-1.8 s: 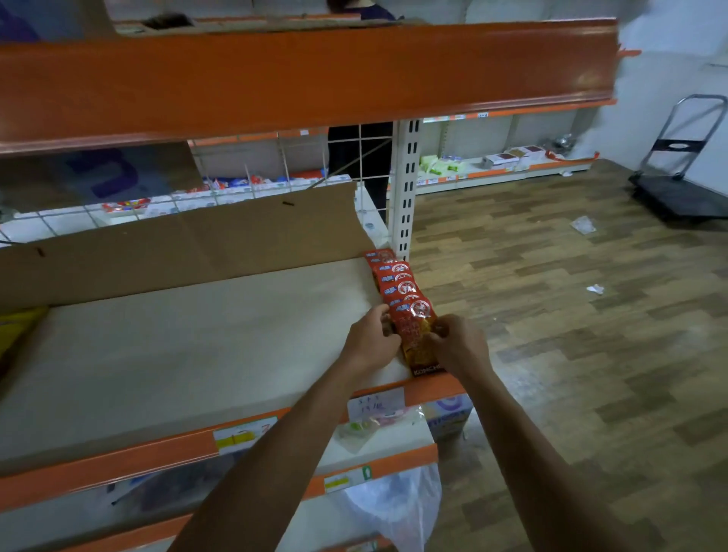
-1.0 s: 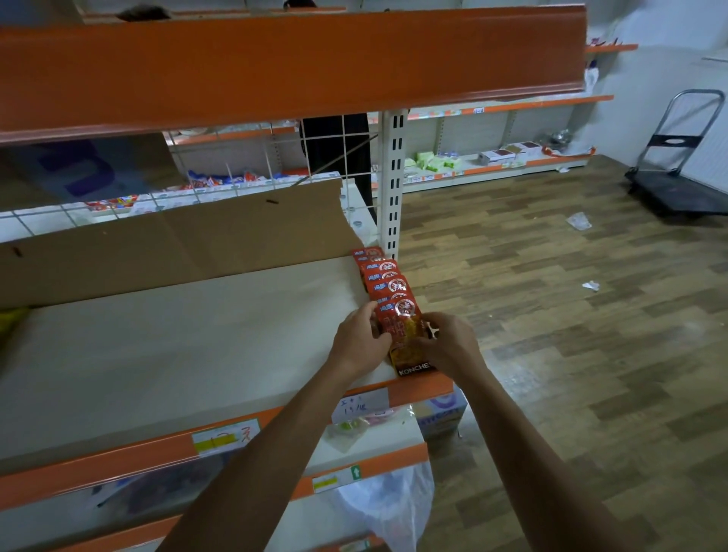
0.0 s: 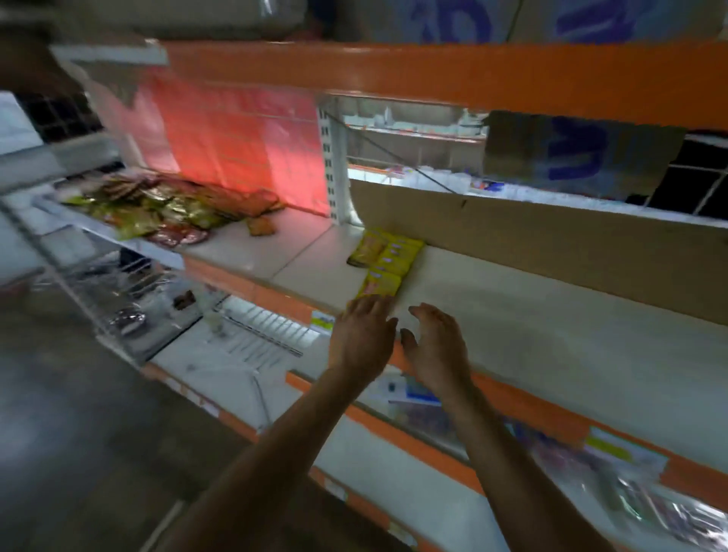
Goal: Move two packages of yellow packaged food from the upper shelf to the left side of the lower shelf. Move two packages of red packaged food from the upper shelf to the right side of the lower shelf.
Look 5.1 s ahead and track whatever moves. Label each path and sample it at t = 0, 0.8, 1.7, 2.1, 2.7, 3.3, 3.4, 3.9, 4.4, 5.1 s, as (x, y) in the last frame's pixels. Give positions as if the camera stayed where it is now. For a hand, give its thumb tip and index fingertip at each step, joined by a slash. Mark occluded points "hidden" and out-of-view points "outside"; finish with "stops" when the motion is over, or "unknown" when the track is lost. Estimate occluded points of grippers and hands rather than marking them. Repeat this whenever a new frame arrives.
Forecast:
yellow snack packet: hidden hidden (204, 194) (197, 186) (242, 189) (302, 215) (306, 215) (327, 222) (337, 219) (365, 208)
yellow snack packet: hidden hidden (230, 196) (222, 191) (265, 203) (313, 219) (318, 221) (345, 224) stops
left hand: (392, 317)/(388, 294) (217, 238)/(206, 223) (208, 204)/(204, 195) (197, 190)/(196, 187) (243, 206)/(240, 192) (300, 219)/(307, 210) (303, 223)/(309, 214) (327, 227)/(333, 221) (330, 242)/(339, 226) (345, 224)/(345, 213)
right hand: (403, 329)/(410, 309) (227, 240)/(235, 233) (221, 207)/(236, 201) (217, 195)/(224, 191) (264, 205)/(266, 198) (327, 230)/(304, 210) (332, 234)/(309, 213) (358, 226)/(341, 213) (351, 229)/(382, 207) (358, 215)/(359, 224)

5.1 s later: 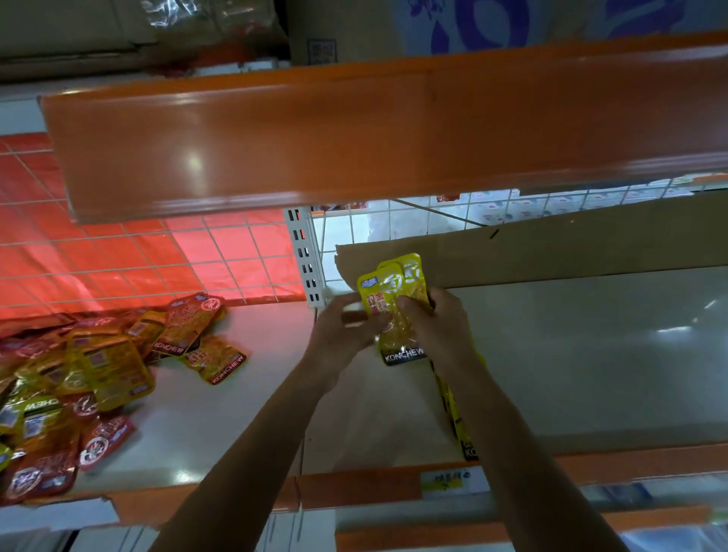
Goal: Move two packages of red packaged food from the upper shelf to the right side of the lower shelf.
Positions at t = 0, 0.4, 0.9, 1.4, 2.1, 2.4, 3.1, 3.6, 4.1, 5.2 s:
yellow snack packet: (409, 285) (452, 301) (456, 316) (433, 321) (398, 349) (406, 354) (406, 355) (406, 355) (406, 355) hidden
yellow snack packet: (389, 319) (382, 333) (403, 340) (400, 343) hidden hidden hidden hidden hidden hidden
red snack packet: (188, 323) (188, 323) (188, 323) (188, 323) (188, 323) (188, 323) (188, 323) (192, 314) (209, 335) (436, 354)
yellow snack packet: (214, 359) (214, 359) (214, 359) (214, 359) (214, 359) (214, 359) (214, 359) (205, 350) (250, 348) (428, 410)
left hand: (385, 317)/(372, 300) (378, 335)/(374, 327) (400, 338)/(388, 330) (392, 316)/(379, 308) (391, 353)/(381, 332) (400, 351)/(387, 335) (258, 336)/(247, 320) (192, 328)/(179, 310) (208, 330)/(205, 339) (424, 369)/(429, 352)
right hand: (400, 298)/(404, 308) (465, 294)/(455, 303) (471, 303)/(466, 301) (443, 308)/(448, 295) (429, 316)/(428, 297) (423, 320)/(422, 309) (276, 337)/(276, 314) (207, 357)/(225, 336) (260, 349)/(268, 340) (430, 351)/(434, 345)

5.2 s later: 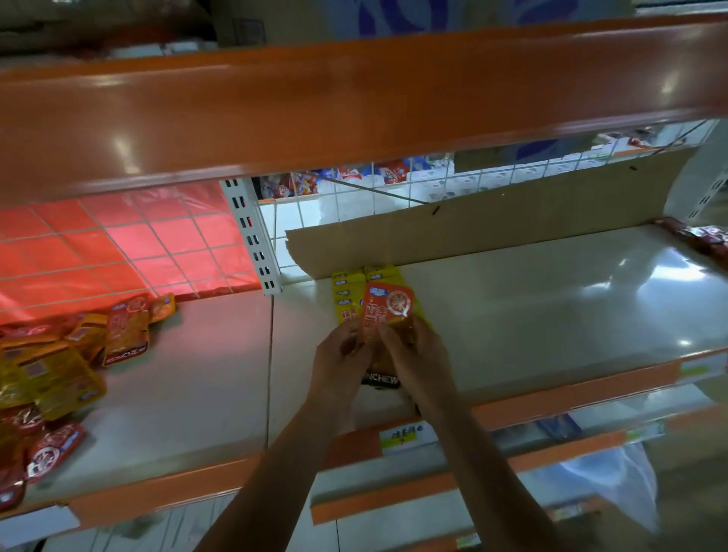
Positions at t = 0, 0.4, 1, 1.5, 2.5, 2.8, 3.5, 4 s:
red snack packet: (387, 324) (439, 338) (441, 333) (438, 327) (684, 290) (701, 269) (681, 244) (680, 238)
yellow snack packet: (380, 373) (375, 339) (372, 351) (374, 350) (368, 340) stops
left hand: (376, 339)/(380, 322) (377, 352)/(378, 325) (371, 352)/(360, 327) (371, 332)/(363, 310) (687, 306)/(667, 252) (708, 287)/(704, 253) (682, 257)/(653, 242) (672, 249)/(644, 241)
right hand: (381, 322)/(385, 316) (445, 327)/(440, 318) (446, 320)/(441, 315) (444, 317)/(436, 317) (688, 282)/(681, 269) (714, 263)/(711, 248) (726, 227)/(713, 226) outside/(720, 237)

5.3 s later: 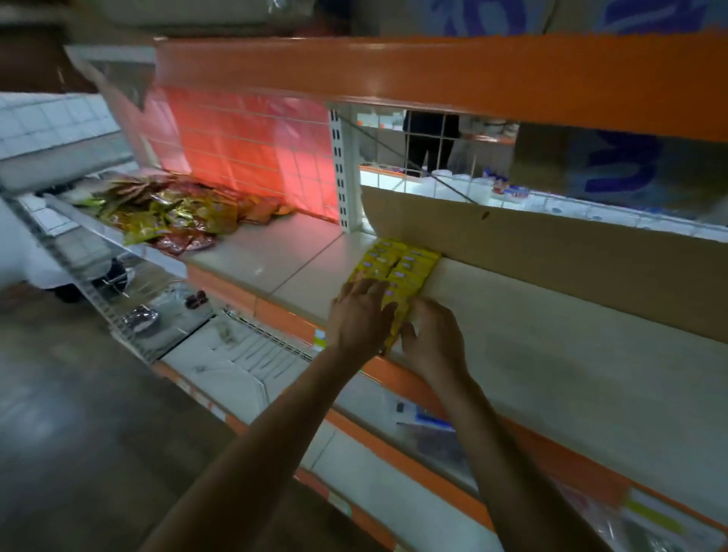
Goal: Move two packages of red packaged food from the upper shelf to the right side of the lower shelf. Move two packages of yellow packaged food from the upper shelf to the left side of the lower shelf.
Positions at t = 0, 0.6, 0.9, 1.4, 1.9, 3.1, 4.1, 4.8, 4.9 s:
yellow snack packet: (216, 211) (216, 211) (216, 211) (216, 202) (220, 202) (307, 239) (356, 300) (351, 296) (351, 296)
red snack packet: (256, 206) (256, 206) (256, 206) (252, 204) (254, 208) (340, 227) (416, 274) (430, 290) (442, 292)
left hand: (390, 302)/(384, 280) (282, 249)/(274, 235) (253, 232)/(243, 220) (231, 221)/(208, 195) (217, 218)/(200, 192) (294, 238)/(311, 227) (355, 302)/(365, 274) (390, 292)/(394, 268) (409, 294)/(415, 269)
right hand: (406, 321)/(410, 299) (289, 254)/(293, 236) (267, 241)/(273, 226) (250, 212)/(264, 201) (258, 222)/(276, 205) (339, 243)/(335, 234) (411, 290)/(412, 283) (423, 311)/(431, 298) (433, 311)/(444, 299)

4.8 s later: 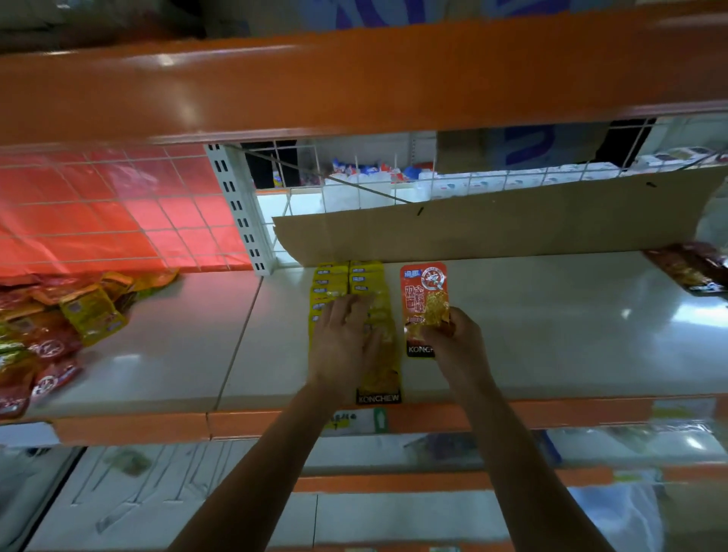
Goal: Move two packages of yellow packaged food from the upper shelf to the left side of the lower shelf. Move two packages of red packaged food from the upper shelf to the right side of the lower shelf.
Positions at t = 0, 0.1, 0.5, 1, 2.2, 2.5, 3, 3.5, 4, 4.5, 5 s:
red snack packet: (425, 308) (437, 305) (522, 281) (687, 274) outside outside outside hidden hidden hidden hidden
yellow snack packet: (92, 314) (92, 314) (92, 314) (92, 314) (92, 314) (92, 314) (92, 314) (92, 314) (92, 314) (92, 314) (78, 303)
left hand: (378, 327)/(368, 299) (400, 320)/(391, 292) (511, 306)/(496, 262) (664, 306)/(660, 273) outside/(700, 273) (723, 289)/(700, 270) (620, 276)/(607, 262) (426, 325)/(408, 319) (236, 356)/(214, 343) (64, 361)/(63, 340) (61, 337)/(68, 320)
right hand: (419, 332)/(419, 314) (428, 327)/(431, 309) (513, 303)/(508, 291) (676, 294)/(668, 285) outside outside (644, 283)/(631, 263) (450, 342)/(440, 314) (262, 360)/(255, 332) (133, 336)/(130, 319) (72, 324)/(75, 302)

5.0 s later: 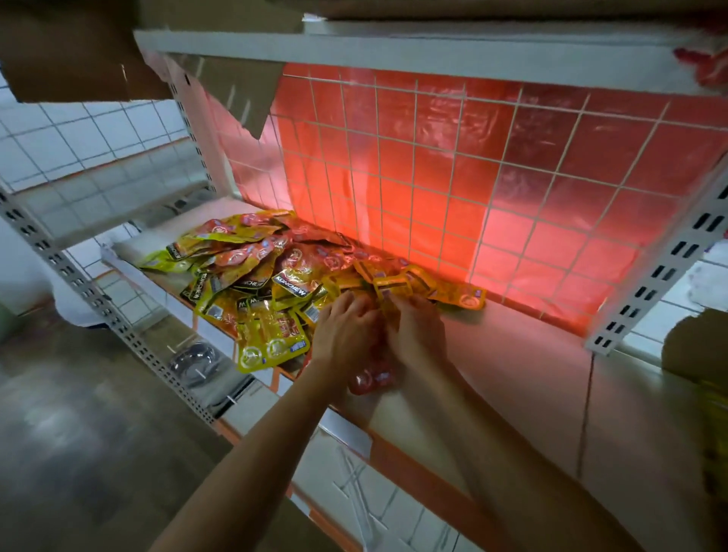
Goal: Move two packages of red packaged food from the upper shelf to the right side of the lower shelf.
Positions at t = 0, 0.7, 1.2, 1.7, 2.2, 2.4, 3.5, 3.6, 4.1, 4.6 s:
yellow snack packet: (392, 296) (419, 308) (487, 344) (539, 367) (635, 409) (725, 460) outside outside outside outside
red snack packet: hidden (395, 334) (436, 349) (465, 354) (538, 356) (575, 401) outside outside outside outside
left hand: (375, 329)/(380, 309) (383, 324)/(399, 307) (426, 363)/(438, 325) (463, 369)/(463, 335) (518, 359)/(516, 341) (566, 380)/(573, 378) outside outside outside outside
right hand: (385, 317)/(388, 292) (424, 323)/(428, 300) (480, 374)/(497, 353) (543, 404)/(557, 374) (662, 425)/(683, 424) outside outside outside outside outside

